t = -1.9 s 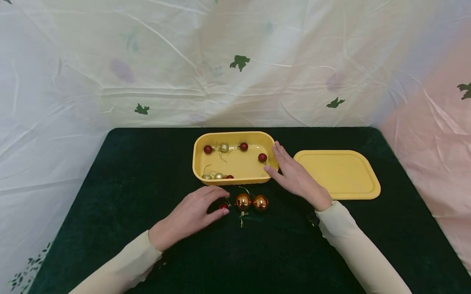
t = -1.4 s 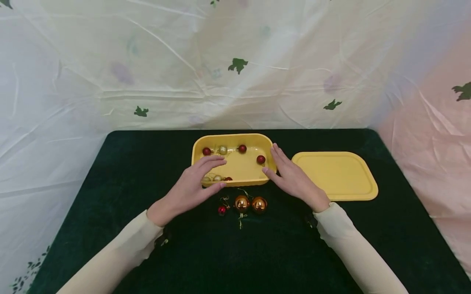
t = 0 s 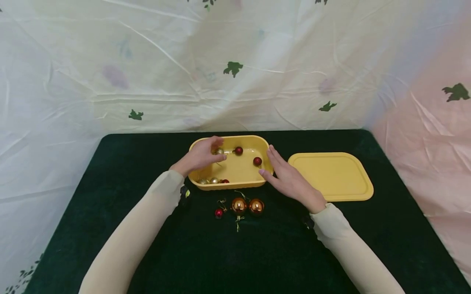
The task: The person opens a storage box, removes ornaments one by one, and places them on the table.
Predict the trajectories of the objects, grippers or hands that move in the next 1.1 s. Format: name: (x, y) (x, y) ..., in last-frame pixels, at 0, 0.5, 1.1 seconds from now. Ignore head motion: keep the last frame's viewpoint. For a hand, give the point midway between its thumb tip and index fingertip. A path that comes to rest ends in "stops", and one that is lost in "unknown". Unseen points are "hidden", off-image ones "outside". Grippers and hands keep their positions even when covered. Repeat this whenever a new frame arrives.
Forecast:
small glittery gold ornament: (219, 151) (224, 160) (226, 161)
left hand: (226, 149) (228, 155) (228, 160)

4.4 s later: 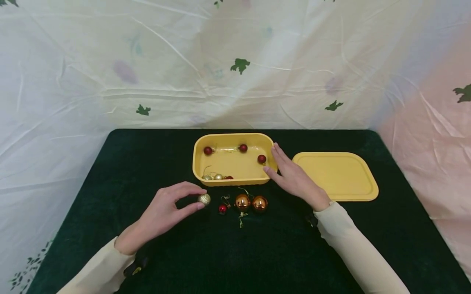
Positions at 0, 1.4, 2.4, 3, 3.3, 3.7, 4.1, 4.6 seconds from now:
left hand: (205, 200) (213, 204) (217, 194) (229, 167) (232, 162) (233, 165) (234, 173) (233, 177)

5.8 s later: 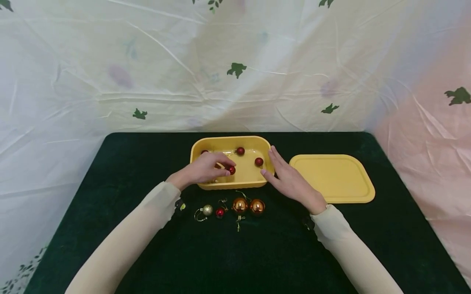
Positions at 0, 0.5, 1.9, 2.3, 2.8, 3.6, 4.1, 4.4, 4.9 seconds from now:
small shiny red ornament: (231, 170) (226, 164) (195, 191) (187, 202) (188, 206) (192, 206) stops
left hand: (233, 169) (228, 164) (196, 192) (189, 202) (191, 206) (195, 206) (191, 198) (195, 189) (221, 165)

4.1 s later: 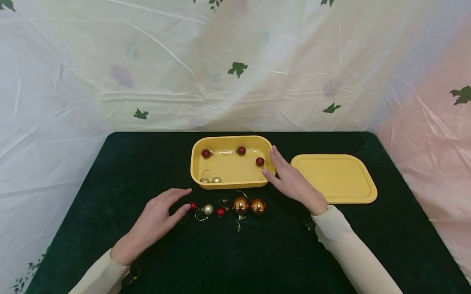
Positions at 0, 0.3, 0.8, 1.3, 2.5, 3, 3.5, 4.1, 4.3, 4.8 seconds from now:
small matte dark red ornament: (241, 151) (241, 151) (241, 151) (241, 151) (241, 151) (240, 156) (241, 157) (240, 154) (240, 154) (230, 160)
left hand: (192, 198) (196, 189) (222, 165) (243, 156) (249, 151) (244, 156) (245, 158) (244, 154) (243, 154) (233, 159)

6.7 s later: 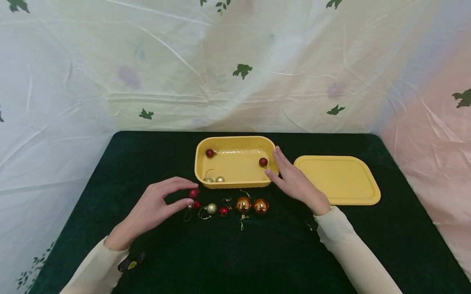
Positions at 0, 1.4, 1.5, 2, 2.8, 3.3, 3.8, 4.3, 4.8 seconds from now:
small matte dark red ornament: (194, 193) (194, 216) (194, 217) (195, 220) stops
left hand: (196, 194) (198, 218) (198, 219) (198, 221) (194, 208) (210, 179) (220, 168) (226, 172) (224, 177)

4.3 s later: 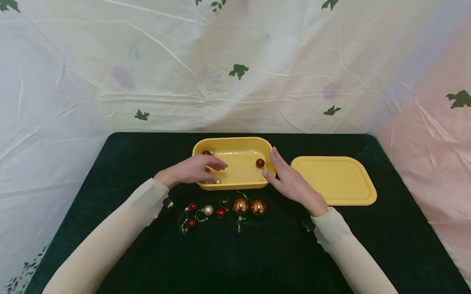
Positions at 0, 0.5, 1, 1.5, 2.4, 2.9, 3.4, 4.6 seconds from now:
small matte gold ornament: (217, 181) (217, 181) (223, 180) (229, 179) (231, 177) (231, 175) (227, 178) (211, 204)
left hand: (223, 173) (220, 178) (228, 179) (231, 180) (233, 176) (233, 175) (229, 178) (213, 204)

